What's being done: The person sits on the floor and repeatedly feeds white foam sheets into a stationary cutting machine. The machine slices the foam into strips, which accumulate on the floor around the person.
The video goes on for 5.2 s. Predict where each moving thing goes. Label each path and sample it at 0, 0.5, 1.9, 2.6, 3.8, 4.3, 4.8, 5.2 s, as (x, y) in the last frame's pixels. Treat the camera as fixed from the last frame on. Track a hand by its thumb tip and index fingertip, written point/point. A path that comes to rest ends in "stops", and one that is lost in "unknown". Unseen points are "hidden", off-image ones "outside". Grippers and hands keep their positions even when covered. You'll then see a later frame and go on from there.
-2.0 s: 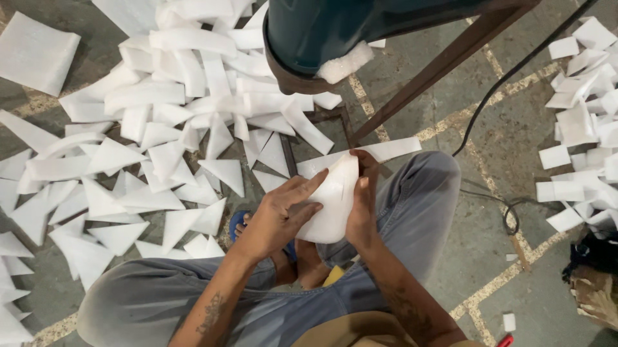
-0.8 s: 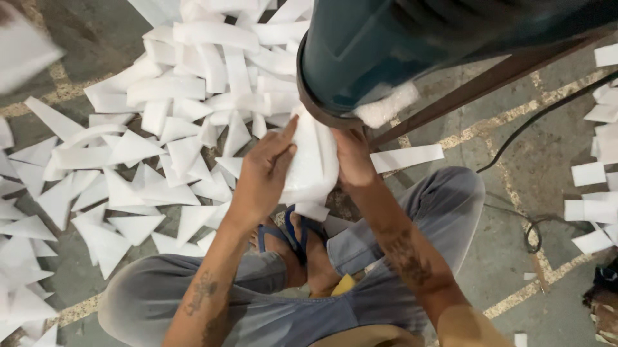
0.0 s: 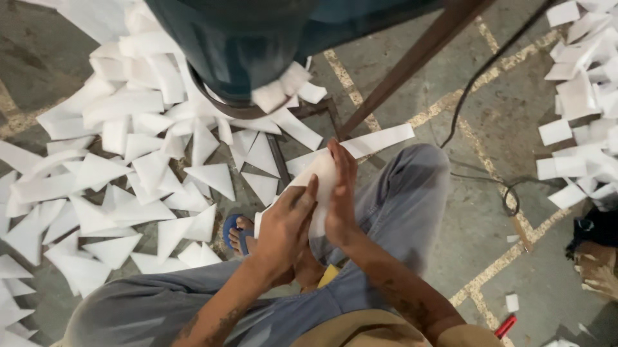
white foam corner cap: (311, 183) (273, 184) hidden hidden hidden hidden hidden hidden
left hand: (308, 210)/(314, 176) (267, 172)/(250, 149) (131, 242)/(100, 236) (182, 208)/(169, 215) (218, 249)/(214, 263) (214, 216)/(203, 227) (200, 235)/(187, 235) (202, 256)/(200, 253)
right hand: (338, 190)/(331, 145) (300, 193)/(305, 163) (237, 222)/(223, 203) (257, 202)/(262, 185) (306, 185)/(319, 182) (260, 193)/(265, 191) (278, 140)/(286, 117) (260, 179)/(254, 168)

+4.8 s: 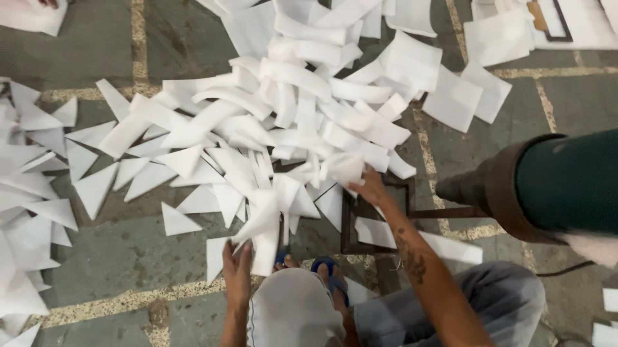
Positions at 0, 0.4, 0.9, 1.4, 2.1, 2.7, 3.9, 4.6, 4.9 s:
curved white foam strip: hidden hidden (338, 293) outside (368, 338) (354, 312) (363, 310) (279, 196) (251, 212)
white foam triangle: hidden hidden (389, 252) (474, 281) (416, 304) (377, 263) (390, 264) (318, 197) (295, 203)
left hand: (246, 247)/(229, 239) (239, 268)/(234, 263) (193, 315)/(199, 296) (392, 307)/(389, 285) (372, 267)/(371, 241) (342, 225)/(368, 214) (388, 262)/(377, 203) (266, 146)/(261, 138) (237, 172)/(222, 144)
right hand: (344, 183)/(357, 164) (315, 213)/(314, 201) (357, 274)/(361, 239) (451, 310)/(437, 281) (431, 313)/(431, 263) (384, 262)/(386, 227) (384, 273)/(395, 234) (336, 210)/(331, 190) (283, 204)/(278, 195)

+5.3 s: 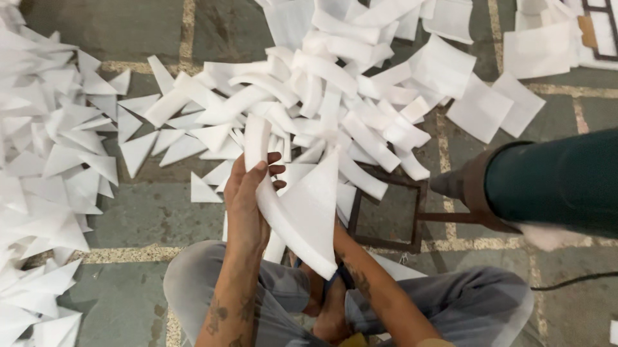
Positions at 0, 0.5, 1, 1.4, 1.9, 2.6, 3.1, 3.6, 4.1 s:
curved white foam strip: (270, 204) (264, 214) (243, 212) (275, 233) (329, 265) (356, 285) (366, 265) (365, 238) (371, 288)
white foam triangle: (314, 202) (311, 211) (293, 202) (308, 235) (351, 290) (371, 316) (383, 300) (386, 265) (374, 317)
white foam triangle: hidden hidden (329, 213) (364, 202) (405, 265) (386, 263) (390, 247) (392, 223) (386, 266)
left hand: (261, 167)/(264, 148) (251, 167)/(261, 152) (215, 162)/(235, 148) (281, 177)/(288, 159) (352, 215)/(366, 206) (377, 235)/(385, 209) (364, 204)/(392, 200) (354, 164)/(392, 163) (377, 271)/(382, 213)
right hand: (299, 202)/(295, 204) (329, 192)/(332, 181) (336, 212)/(340, 192) (366, 212)/(381, 189) (420, 280)/(437, 242) (395, 274)/(407, 242) (396, 246)/(406, 217) (401, 210)/(398, 212) (385, 280)/(401, 245)

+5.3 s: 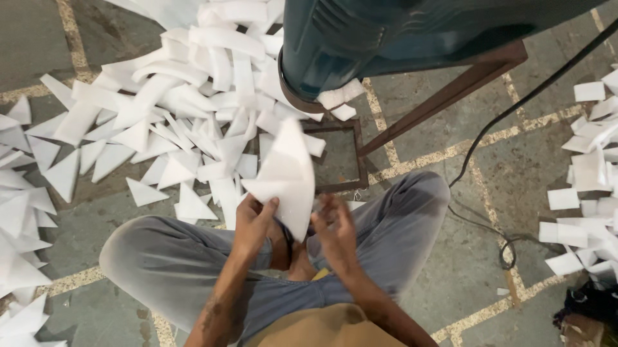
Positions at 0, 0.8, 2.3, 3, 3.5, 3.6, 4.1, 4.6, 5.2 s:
curved white foam strip: (302, 191) (328, 214) (323, 216) (314, 164) (319, 202) (320, 207) (293, 188) (300, 188) (325, 222)
white foam triangle: (275, 195) (302, 220) (308, 218) (300, 161) (301, 195) (302, 197) (290, 190) (274, 180) hidden
white foam triangle: (284, 156) (331, 187) hidden hidden hidden hidden hidden hidden (311, 220)
left hand: (275, 200)/(275, 193) (301, 226)/(295, 204) (306, 215)/(304, 177) (296, 135)/(290, 101) (314, 208)/(317, 174) (314, 214)/(318, 181) (283, 188)/(279, 171) (264, 194)/(270, 180) (305, 226)/(314, 188)
right hand: (311, 216)/(323, 197) (352, 196)/(355, 157) (336, 178)/(314, 170) (333, 120)/(316, 119) (338, 185)/(329, 159) (338, 190)/(329, 162) (302, 204)/(306, 174) (320, 217)/(322, 184) (351, 199)/(340, 175)

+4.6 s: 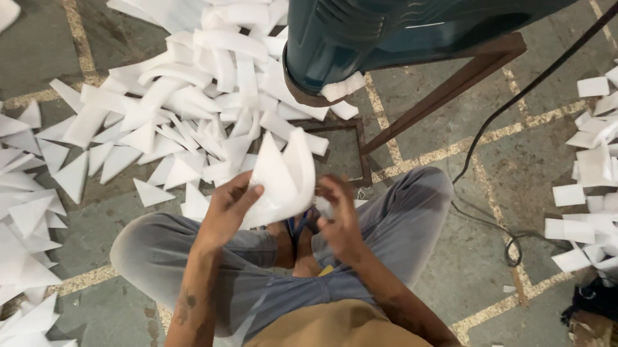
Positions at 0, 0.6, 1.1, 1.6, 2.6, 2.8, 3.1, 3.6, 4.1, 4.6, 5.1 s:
curved white foam strip: (299, 183) (324, 216) (323, 214) (321, 207) (317, 159) (325, 189) (329, 200) (278, 184) hidden hidden hidden
white foam triangle: hidden (310, 214) (310, 212) (307, 207) (303, 157) (310, 182) (313, 195) (273, 185) hidden hidden hidden
left hand: (263, 190)/(269, 176) (305, 221)/(313, 182) (307, 219)/(315, 181) (305, 207)/(307, 175) (298, 144)/(299, 109) (315, 198)/(324, 166) (316, 216)/(324, 187) (255, 170)/(243, 157) (198, 175)/(198, 169) (172, 178)/(177, 169) (173, 181)/(181, 169)
right hand: (319, 211)/(321, 179) (350, 193)/(338, 169) (350, 184)/(336, 158) (338, 166)/(319, 158) (332, 117)/(319, 113) (352, 170)/(344, 141) (349, 193)/(351, 155) (295, 191)/(300, 173) (202, 220)/(186, 225) (259, 213)/(258, 190) (235, 202)/(240, 185)

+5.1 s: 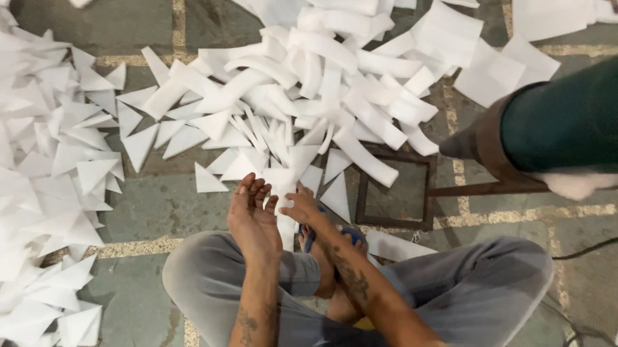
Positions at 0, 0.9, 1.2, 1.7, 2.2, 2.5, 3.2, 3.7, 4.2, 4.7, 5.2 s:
curved white foam strip: (285, 210) (359, 283) (348, 269) (363, 297) (361, 299) (363, 297) (402, 255) (418, 229) (415, 286) (376, 198) (307, 206)
white foam triangle: (318, 219) (360, 223) (374, 224) (376, 250) (372, 252) (372, 251) (401, 214) (411, 193) (399, 237) (369, 204) (336, 206)
left hand: (240, 191)/(250, 179) (349, 217)/(361, 230) (329, 209)/(349, 217) (352, 225)/(357, 204) (348, 226)/(354, 207) (349, 226)/(355, 207) (358, 183)/(386, 166) (357, 138)/(396, 130) (385, 252)/(379, 189) (308, 157)/(312, 152) (294, 164)/(295, 141)
right hand: (279, 209)/(287, 192) (370, 233)/(366, 220) (375, 252)/(379, 223) (376, 260)/(381, 229) (370, 268)/(385, 226) (369, 269)/(384, 223) (389, 224)/(404, 182) (419, 182)/(413, 171) (384, 245)/(401, 206) (371, 211)/(371, 193) (326, 193)/(325, 186)

